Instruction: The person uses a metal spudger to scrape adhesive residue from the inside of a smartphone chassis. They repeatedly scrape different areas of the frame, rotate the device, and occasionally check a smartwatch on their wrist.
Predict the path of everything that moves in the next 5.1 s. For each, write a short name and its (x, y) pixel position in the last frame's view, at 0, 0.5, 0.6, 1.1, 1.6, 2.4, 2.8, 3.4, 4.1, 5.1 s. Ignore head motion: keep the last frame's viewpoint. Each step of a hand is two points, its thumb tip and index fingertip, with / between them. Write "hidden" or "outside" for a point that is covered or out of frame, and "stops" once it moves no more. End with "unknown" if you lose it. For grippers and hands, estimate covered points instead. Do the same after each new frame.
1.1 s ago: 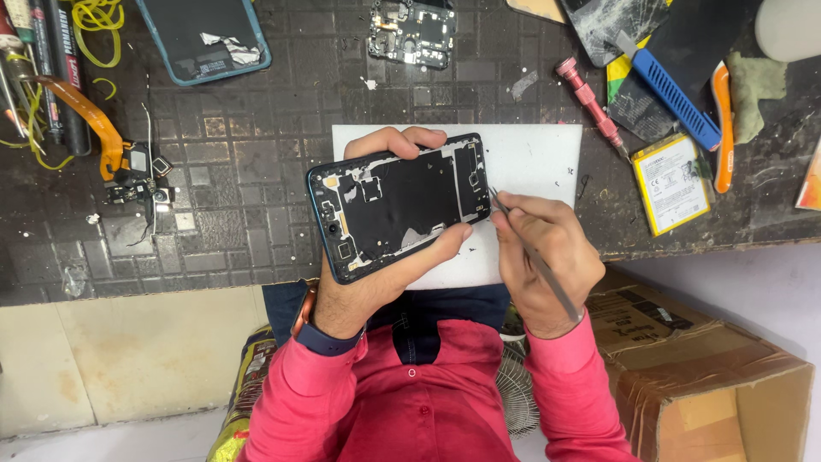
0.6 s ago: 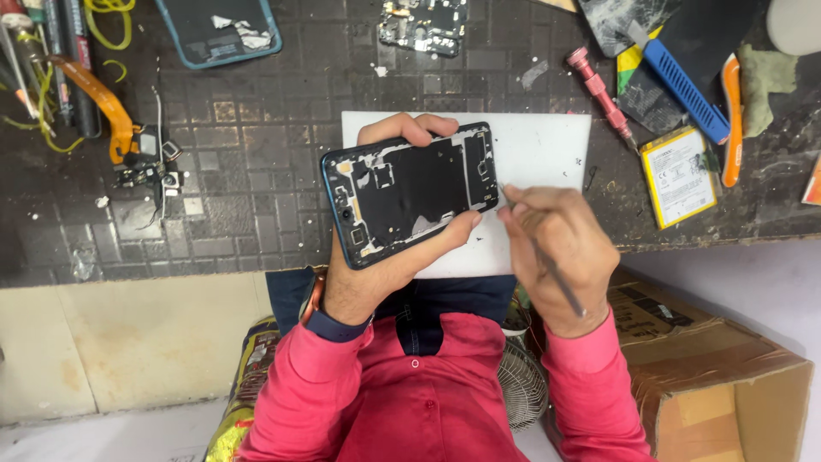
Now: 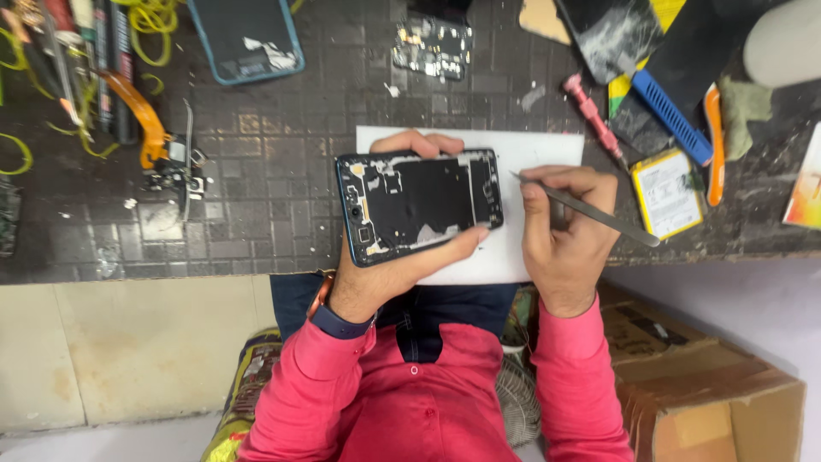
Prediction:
opened smartphone chassis with blue frame: (418, 205) (436, 215) (445, 215) (447, 205) (449, 205) (445, 165) (438, 182) (438, 191) (511, 163) (468, 184)
metal tweezers: (586, 209) (592, 184) (601, 182) (592, 176) (592, 178) (593, 174) (602, 168) (613, 170) (629, 171) (566, 129)
left hand: (479, 237)/(434, 157) (491, 279)/(453, 174) (493, 291)/(470, 178) (498, 242)/(458, 149) (421, 183)/(467, 190) (382, 137)/(458, 199) (360, 159)/(457, 215) (348, 181)/(450, 198) (530, 213)/(473, 148) (177, 318)/(100, 376)
right hand: (529, 181)/(555, 187) (533, 173)/(551, 169) (537, 168)/(558, 162) (528, 167)/(552, 160) (529, 165)/(550, 161) (527, 161)/(551, 156) (541, 159)/(559, 144) (547, 165)/(565, 144) (591, 173)/(592, 143) (554, 168)/(568, 132)

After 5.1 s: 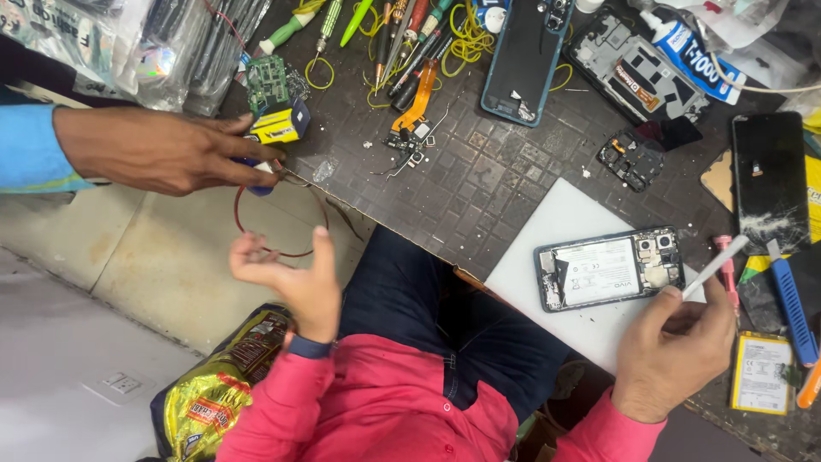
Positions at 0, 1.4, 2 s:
metal tweezers: (707, 273) (677, 283) (677, 283)
yellow and black charger plug: (278, 123) (355, 185) (608, 340)
blue cylindrical glue remover tool with red cable: (258, 177) (294, 276) (486, 321)
left hand: (322, 231)/(248, 233) (245, 260)/(299, 235) (512, 341)/(516, 322)
right hand: (673, 299)/(699, 279) (352, 213)/(385, 174) (627, 381)/(626, 299)

